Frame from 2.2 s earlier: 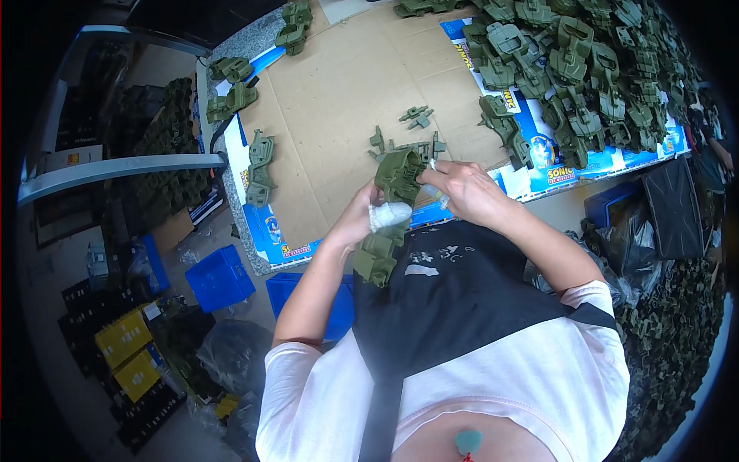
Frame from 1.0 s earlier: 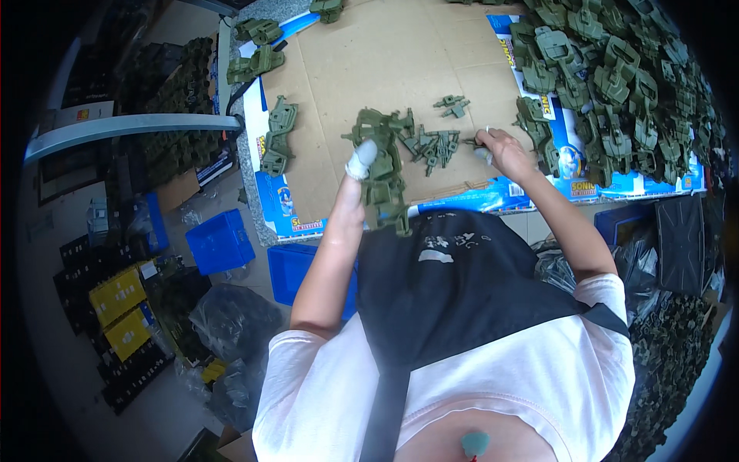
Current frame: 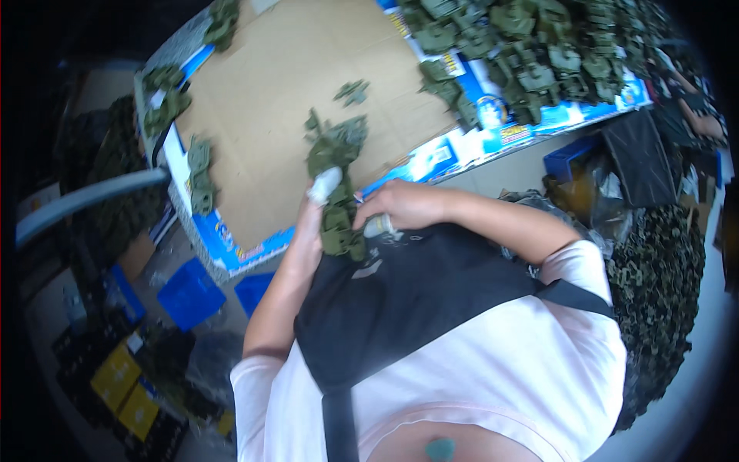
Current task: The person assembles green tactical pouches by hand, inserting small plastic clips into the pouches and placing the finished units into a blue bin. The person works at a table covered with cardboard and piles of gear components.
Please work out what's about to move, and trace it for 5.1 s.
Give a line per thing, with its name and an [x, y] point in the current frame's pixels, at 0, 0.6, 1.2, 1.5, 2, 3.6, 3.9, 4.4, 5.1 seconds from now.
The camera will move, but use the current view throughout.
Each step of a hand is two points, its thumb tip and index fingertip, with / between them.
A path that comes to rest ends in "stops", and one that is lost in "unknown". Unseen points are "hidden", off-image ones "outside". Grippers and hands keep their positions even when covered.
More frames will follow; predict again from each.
green plastic shell half: [337, 196] [322, 162] [312, 162] [352, 227] [358, 231] [363, 197] [390, 165] [569, 9] hidden
green plastic shell half: [448, 92] [342, 149] [319, 152] [356, 215] [361, 221] [373, 185] [394, 156] [566, 12] hidden
left hand: [327, 172]/[338, 170] [334, 152]/[304, 132] [291, 169]/[247, 153] [357, 225]/[378, 171] [356, 234]/[381, 181] [360, 198]/[344, 144] [358, 212]/[317, 135] [320, 133]/[252, 90] [208, 185]/[201, 177]
right hand: [383, 225]/[362, 225] [366, 195]/[367, 142] [373, 180]/[364, 149] [412, 210]/[383, 179] [402, 222]/[381, 195] [398, 181]/[363, 122] [442, 189]/[441, 123] [590, 52]/[593, 38] [421, 61]/[397, 36]

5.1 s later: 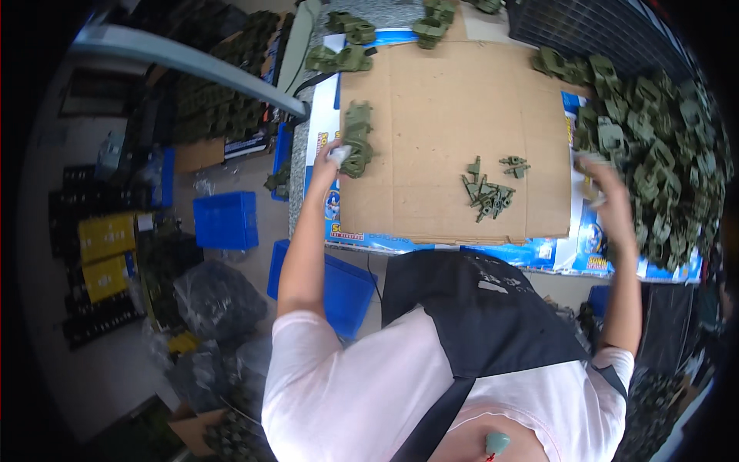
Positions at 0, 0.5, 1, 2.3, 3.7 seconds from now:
green plastic shell half: [357, 139] [469, 248] [488, 230] [466, 243] [436, 213]
green plastic shell half: [357, 136] [472, 242] [497, 227] [575, 205] [575, 205]
small green plastic clip: [516, 171] [516, 171] [516, 171] [510, 226] hidden
left hand: [350, 154]/[343, 141] [438, 222]/[451, 216] [489, 261]/[455, 193] [470, 238]/[474, 215] [421, 187]/[440, 189]
right hand: [586, 187]/[582, 158] [508, 243]/[498, 202] [501, 262]/[513, 212] [515, 246]/[508, 230] [532, 186]/[527, 168]

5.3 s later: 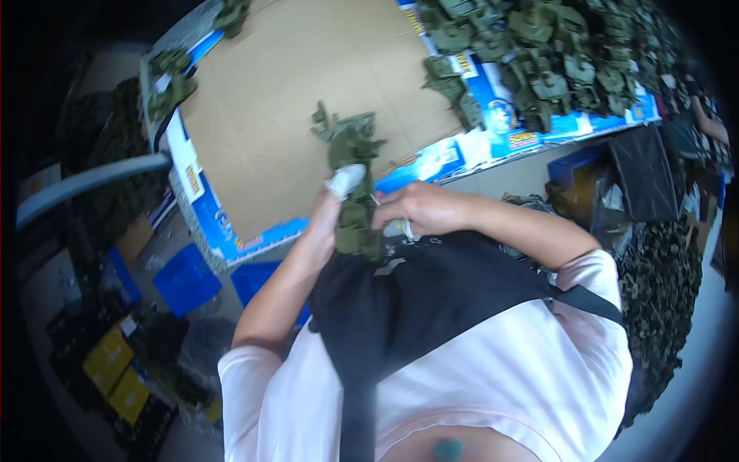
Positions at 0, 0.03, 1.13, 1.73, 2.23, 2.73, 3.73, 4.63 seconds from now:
green plastic shell half: [354, 196] [350, 187] [341, 149] [340, 148] [332, 150] [364, 183] [357, 221] [361, 216]
green plastic shell half: [453, 90] [453, 90] [363, 141] [368, 139] [351, 146] [369, 170] [361, 210] [366, 206]
left hand: [347, 167]/[362, 168] [342, 164]/[358, 165] [358, 144]/[319, 116] [349, 123]/[336, 114] [339, 138]/[320, 111] [372, 185]/[354, 114] [357, 224]/[388, 179] [356, 216]/[383, 167]
right hand: [406, 221]/[379, 217] [404, 218]/[377, 211] [390, 189]/[388, 134] [397, 170]/[392, 134] [370, 208]/[375, 145] [403, 191]/[395, 149] [407, 216]/[389, 181] [404, 208]/[392, 176]

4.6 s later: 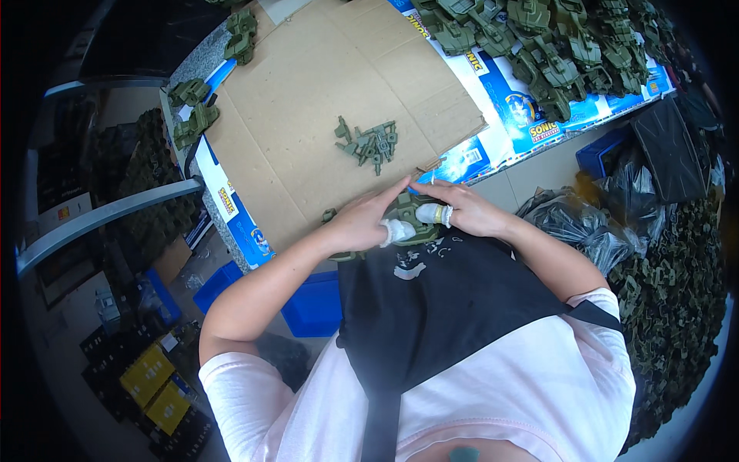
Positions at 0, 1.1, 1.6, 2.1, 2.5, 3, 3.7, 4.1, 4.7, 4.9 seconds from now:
green plastic shell half: [390, 225] [397, 215] [389, 168] [440, 187] [436, 199] [667, 67] hidden hidden hidden hidden
green plastic shell half: [394, 215] [407, 207] [403, 163] [451, 181] [445, 192] [672, 68] hidden hidden hidden hidden
left hand: [385, 225]/[406, 175] [406, 229]/[389, 178] [385, 178]/[339, 132] [408, 195]/[411, 138] [406, 223]/[391, 164] [352, 176]/[327, 138] [316, 204]/[304, 194] [258, 259]/[239, 259] [249, 253]/[260, 261] [250, 242]/[256, 243]
right hand: [431, 213]/[415, 183] [417, 223]/[383, 166] [411, 165]/[406, 105] [467, 197]/[470, 146] [476, 214]/[478, 173] [668, 92]/[677, 96] [569, 23]/[554, 4] [304, 233]/[283, 235] [242, 232]/[232, 225] [247, 239]/[236, 231]

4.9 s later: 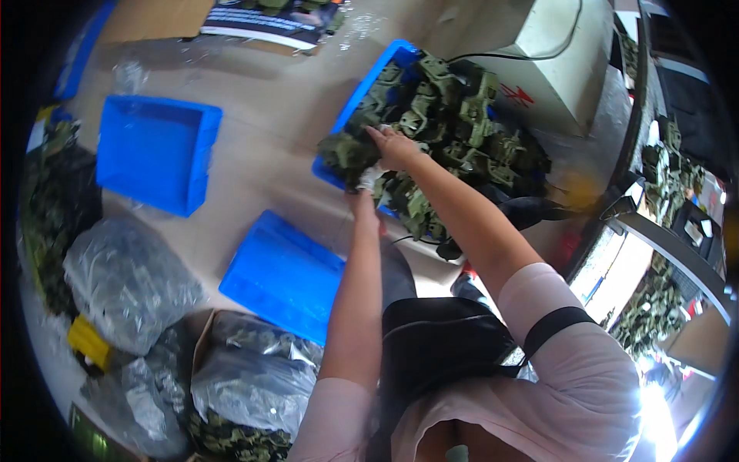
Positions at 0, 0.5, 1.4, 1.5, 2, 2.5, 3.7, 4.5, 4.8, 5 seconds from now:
green plastic shell half: [350, 158] [381, 167] [472, 105] [469, 97] [472, 111] [550, 335] [618, 392] [624, 408] [619, 399] [619, 381]
green plastic shell half: [353, 156] [386, 167] [476, 106] [474, 97] [474, 112] [544, 328] [615, 385] [621, 399] [614, 395] [613, 375]
green plastic toy body: hidden [550, 164] [530, 146] [529, 145] [508, 126] [594, 346] [637, 346] stops
green plastic toy body: hidden hidden hidden hidden hidden [601, 320] [621, 321] stops
green plastic toy body: hidden hidden hidden hidden hidden [566, 331] [629, 321] stops
left hand: [371, 173]/[354, 168] [385, 202]/[365, 184] [454, 113]/[463, 122] [462, 122]/[467, 126] [453, 140]/[458, 135] [520, 371]/[529, 335] [601, 380]/[608, 350] [613, 396]/[630, 401] [592, 393]/[623, 372] [589, 378]/[616, 358]
right hand: [379, 168]/[366, 129] [543, 177]/[547, 171] [538, 146]/[522, 147] [533, 147]/[521, 145] [509, 152]/[524, 138] [581, 384]/[585, 352] [595, 386]/[600, 372] [601, 401]/[613, 382] [607, 391]/[622, 368] [589, 379]/[606, 356]

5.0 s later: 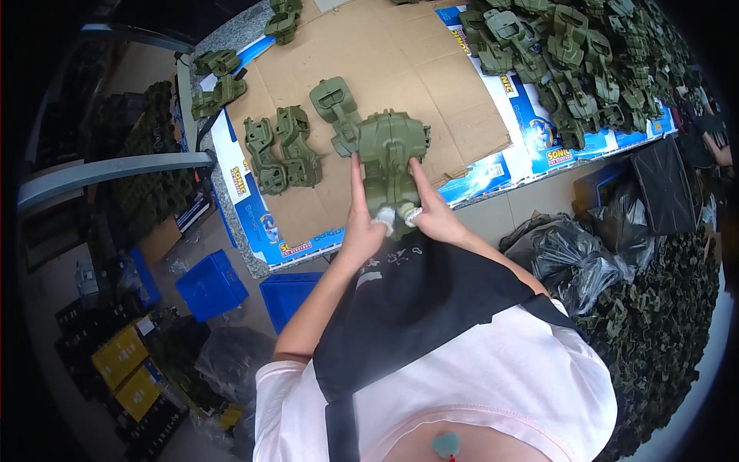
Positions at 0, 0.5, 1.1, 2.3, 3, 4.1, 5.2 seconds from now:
green plastic shell half: [382, 167] [350, 101] [347, 180] [312, 193] [362, 209] [323, 186] [362, 194]
green plastic shell half: [401, 167] [474, 98] [476, 104] [476, 104] [476, 104] [479, 99] [357, 192]
small green plastic clip: hidden hidden hidden [389, 123] [382, 219] hidden hidden
left hand: [381, 213]/[351, 158] [348, 98]/[338, 90] [355, 177]/[340, 137] [296, 170]/[316, 162] [359, 181]/[363, 177] [300, 173]/[312, 159] [391, 214]/[360, 153]
right hand: [396, 211]/[411, 155] [465, 114]/[462, 86] [405, 151]/[388, 129] [386, 126]/[391, 117] [414, 232]/[390, 231] [492, 133]/[495, 100] [422, 195]/[400, 161]

